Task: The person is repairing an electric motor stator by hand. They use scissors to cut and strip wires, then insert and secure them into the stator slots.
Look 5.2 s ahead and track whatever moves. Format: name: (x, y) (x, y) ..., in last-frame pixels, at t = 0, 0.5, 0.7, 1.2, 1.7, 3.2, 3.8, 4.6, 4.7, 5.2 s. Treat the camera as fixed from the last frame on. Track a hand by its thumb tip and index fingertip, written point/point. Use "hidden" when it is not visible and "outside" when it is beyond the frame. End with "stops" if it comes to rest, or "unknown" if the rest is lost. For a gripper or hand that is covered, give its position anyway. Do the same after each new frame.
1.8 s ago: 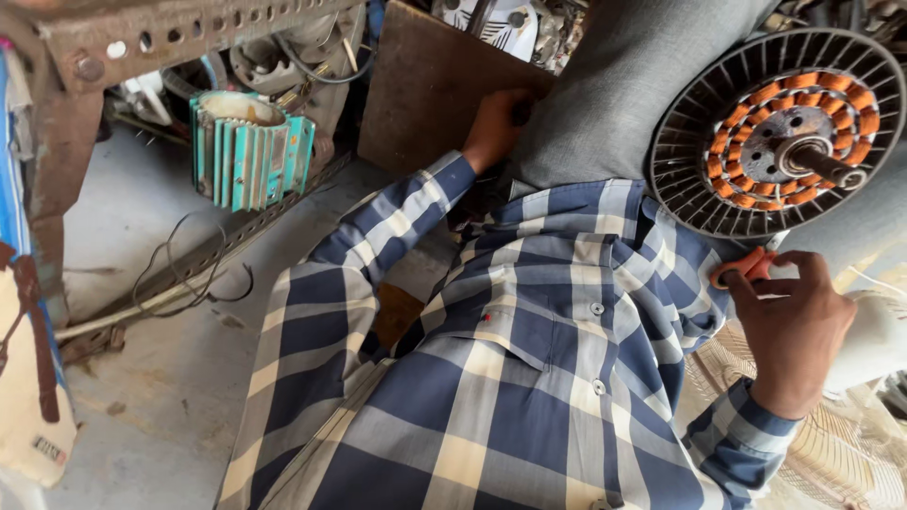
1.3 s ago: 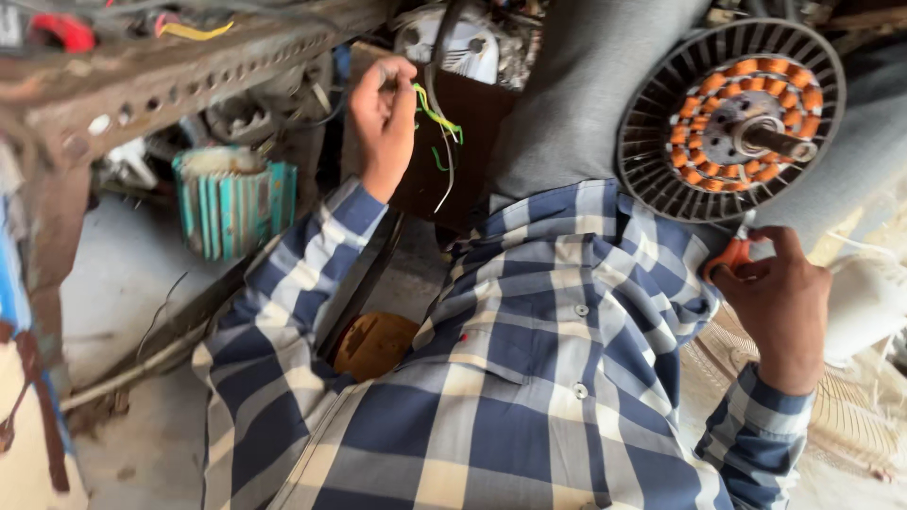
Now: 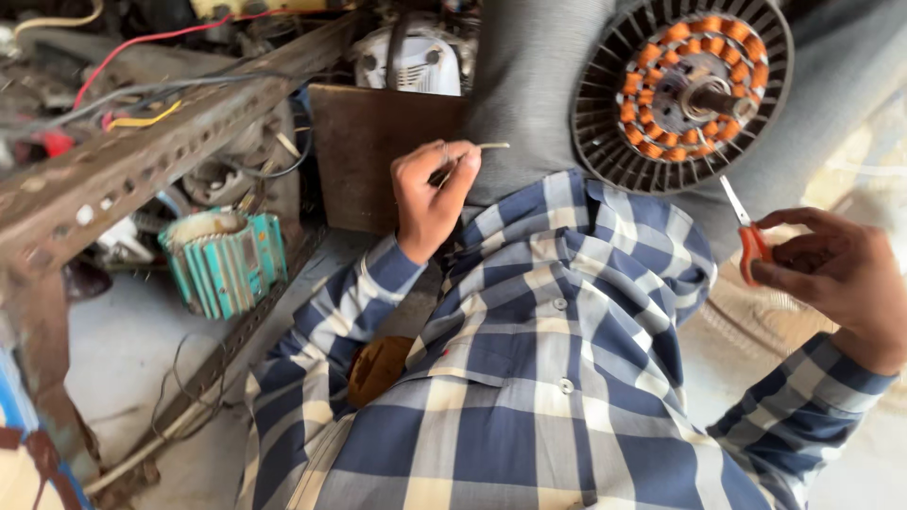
orange-handled scissors: (748, 232) (616, 253) (606, 236) (594, 228) (577, 227) (564, 228) (562, 228) (602, 230) (593, 230) (567, 227)
long thin white wire sleeve: (479, 147) (552, 197) (557, 199) (562, 176) (525, 171) (446, 174) (533, 186) (507, 150) (505, 148) (439, 158)
left hand: (473, 151)/(475, 149) (565, 201)/(553, 208) (574, 202)/(564, 209) (583, 182)/(580, 184) (548, 172)/(544, 185) (543, 199)/(538, 196) (545, 195)/(542, 195) (523, 171)/(516, 160) (523, 168)/(518, 156) (543, 193)/(538, 191)
right hand: (759, 272)/(767, 230) (614, 289)/(615, 240) (606, 271)/(604, 232) (587, 266)/(589, 228) (571, 262)/(564, 241) (562, 261)/(562, 224) (559, 265)/(557, 232) (603, 274)/(585, 245) (590, 277)/(577, 241) (572, 258)/(565, 227)

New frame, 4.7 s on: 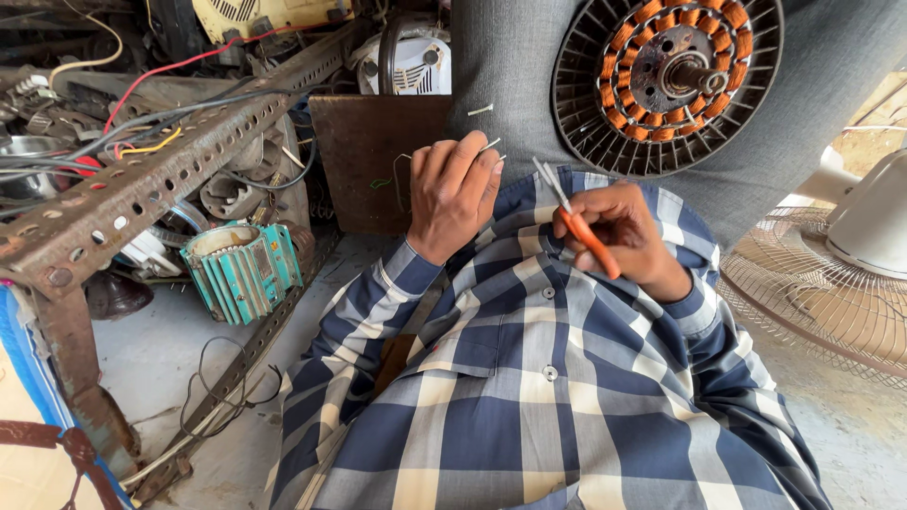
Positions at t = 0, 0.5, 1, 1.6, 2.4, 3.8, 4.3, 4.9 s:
orange-handled scissors: (572, 217) (550, 216) (546, 216) (562, 219) (545, 218) (556, 227) (686, 231) (733, 179)
long thin white wire sleeve: (489, 144) (422, 161) (424, 171) (436, 170) (425, 172) (424, 190) (412, 145) (416, 160)
left hand: (501, 162)/(494, 151) (518, 184)/(515, 183) (513, 181)/(512, 178) (504, 179)/(507, 192) (498, 183)/(498, 179) (505, 198)/(498, 210) (508, 182)/(504, 174) (483, 212)/(479, 206)
right hand: (572, 263)/(560, 229) (557, 247)/(548, 217) (550, 250)/(543, 222) (560, 255)/(563, 248) (551, 251)/(543, 219) (561, 265)/(560, 253) (677, 266)/(666, 225) (713, 208)/(741, 212)

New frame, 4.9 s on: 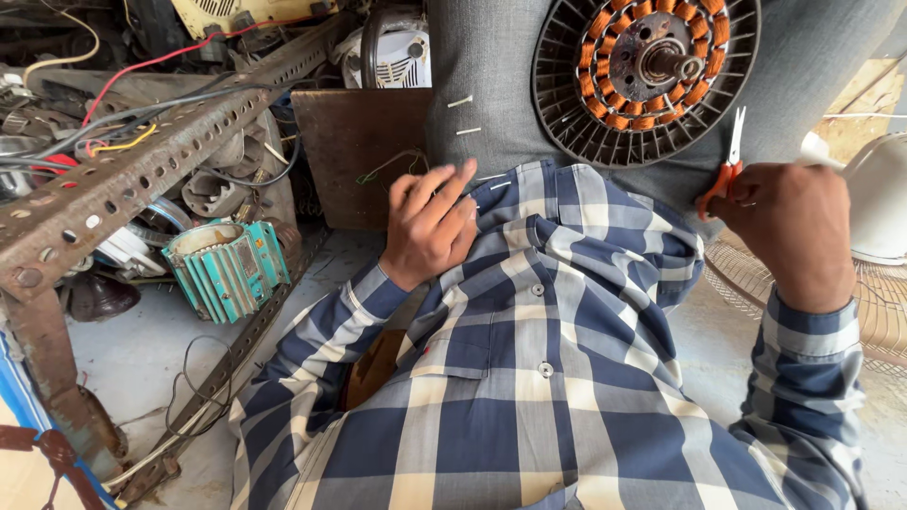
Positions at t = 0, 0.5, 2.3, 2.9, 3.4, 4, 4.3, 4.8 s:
copper-wound stator with shaft: (652, 57) (652, 57) outside (675, 48) (628, 81) stops
left hand: (472, 206)/(468, 201) (482, 232)/(485, 208) outside (694, 87)/(737, 33) (500, 148)/(487, 145) (498, 190)/(489, 191) (530, 213)/(517, 210) (623, 169)/(613, 130)
right hand: (708, 199)/(737, 203) (656, 126)/(706, 66) unknown

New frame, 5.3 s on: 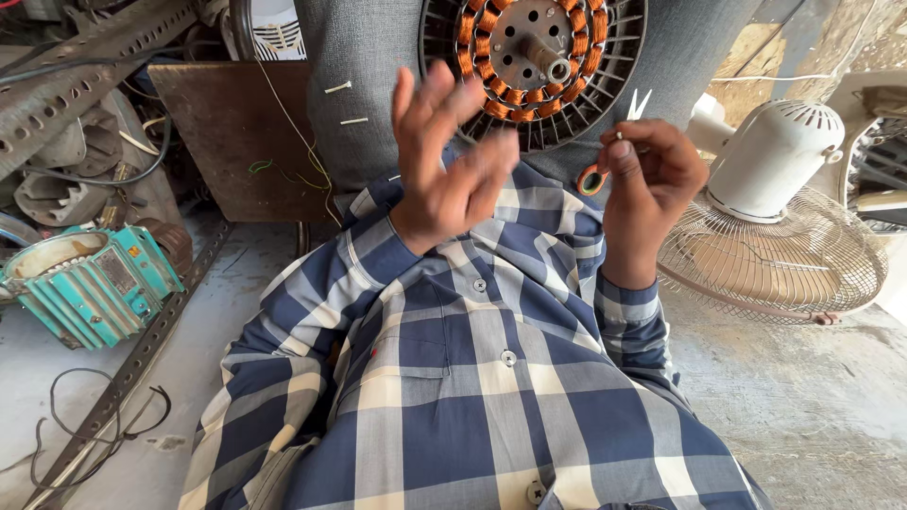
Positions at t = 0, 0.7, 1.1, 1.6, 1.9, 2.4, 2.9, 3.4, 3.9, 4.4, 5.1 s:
copper-wound stator with shaft: (531, 45) (531, 45) (531, 45) (531, 45) (531, 45) (531, 45) (531, 45) (531, 45) (531, 45) (522, 29) (525, 43)
short white sleeve piece: (354, 120) (354, 120) (354, 120) (354, 120) (354, 120) (354, 120) (368, 117) (528, 192) (603, 141) (636, 119) (610, 116)
left hand: (518, 158)/(518, 139) (535, 121)/(548, 105) (536, 118)/(550, 101) (540, 118)/(547, 97) (528, 121)/(530, 100) (474, 141)/(470, 124) (367, 118)/(358, 110) (526, 195)/(515, 183) (589, 145)/(582, 115) (559, 103)/(553, 75) (569, 119)/(580, 96)
right hand: (614, 141)/(621, 128) (606, 115)/(623, 115) (588, 118)/(604, 115) (572, 117)/(586, 113) (569, 116)/(593, 101) (550, 115)/(569, 103) (579, 110)/(584, 109) (533, 197)/(536, 180) (629, 138)/(632, 133) (650, 115)/(656, 113) (623, 115)/(631, 114)

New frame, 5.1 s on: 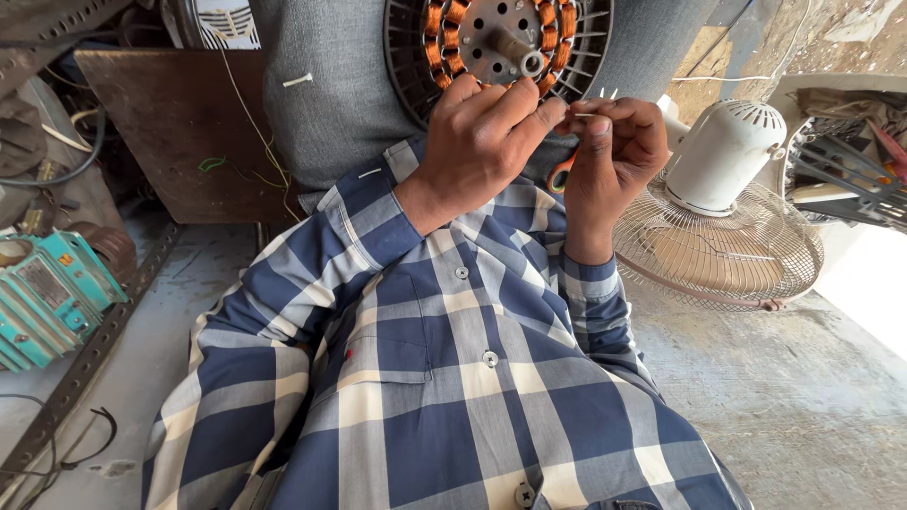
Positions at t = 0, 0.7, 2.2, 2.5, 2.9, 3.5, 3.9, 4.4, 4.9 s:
short white sleeve piece: (585, 115) (582, 115) (550, 109) (551, 110) (552, 111) (553, 113) (556, 110) (548, 114) hidden
left hand: (545, 117)/(556, 94) (554, 114)/(553, 96) (526, 113)/(530, 89) (525, 114)/(527, 98) (546, 107)/(550, 91) (532, 117)/(536, 95) (534, 116)/(534, 100) (533, 134)/(535, 105) (320, 113)/(297, 80)
right hand: (598, 113)/(604, 112) (595, 119)/(604, 117) (556, 121)/(563, 114) (551, 125)/(563, 115) (564, 113)/(577, 101) (553, 113)/(555, 112) (561, 111)/(563, 108) (540, 113)/(550, 106) (558, 116)/(563, 113)

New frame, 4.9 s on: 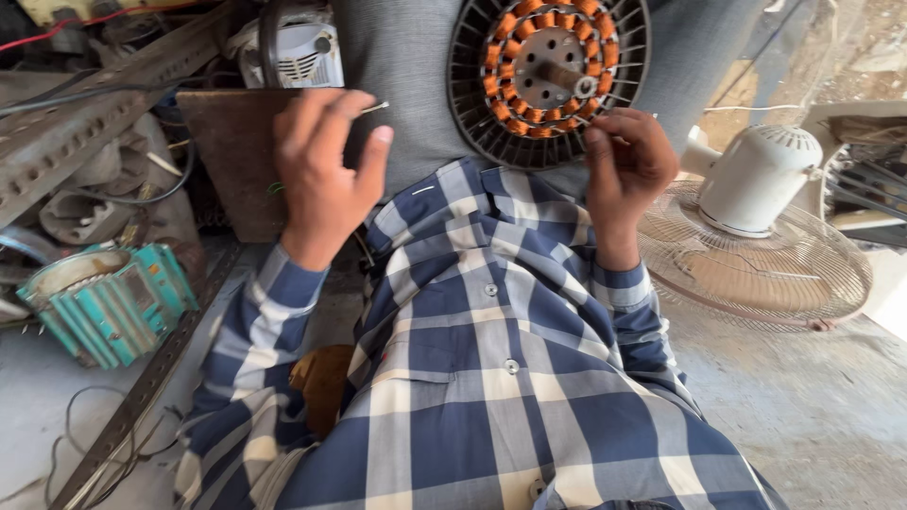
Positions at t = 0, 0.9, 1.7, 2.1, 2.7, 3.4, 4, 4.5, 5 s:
short white sleeve piece: (374, 108) (558, 181) (620, 123) (601, 111) (597, 111) (583, 111) (561, 116) stops
left hand: (390, 127)/(373, 100) (564, 189)/(561, 158) (544, 108)/(540, 93) (566, 110)/(566, 107) (556, 104)/(569, 103) (559, 108)/(572, 101) (551, 113)/(547, 101) (556, 115)/(554, 102) (563, 116)/(559, 110)
right hand: (596, 126)/(601, 123) (566, 182)/(563, 171) (615, 125)/(621, 117) (612, 117)/(614, 110) (614, 112)/(618, 104) (597, 111)/(600, 109) (563, 114)/(575, 110) (573, 115)/(582, 111) (567, 124)/(580, 119)

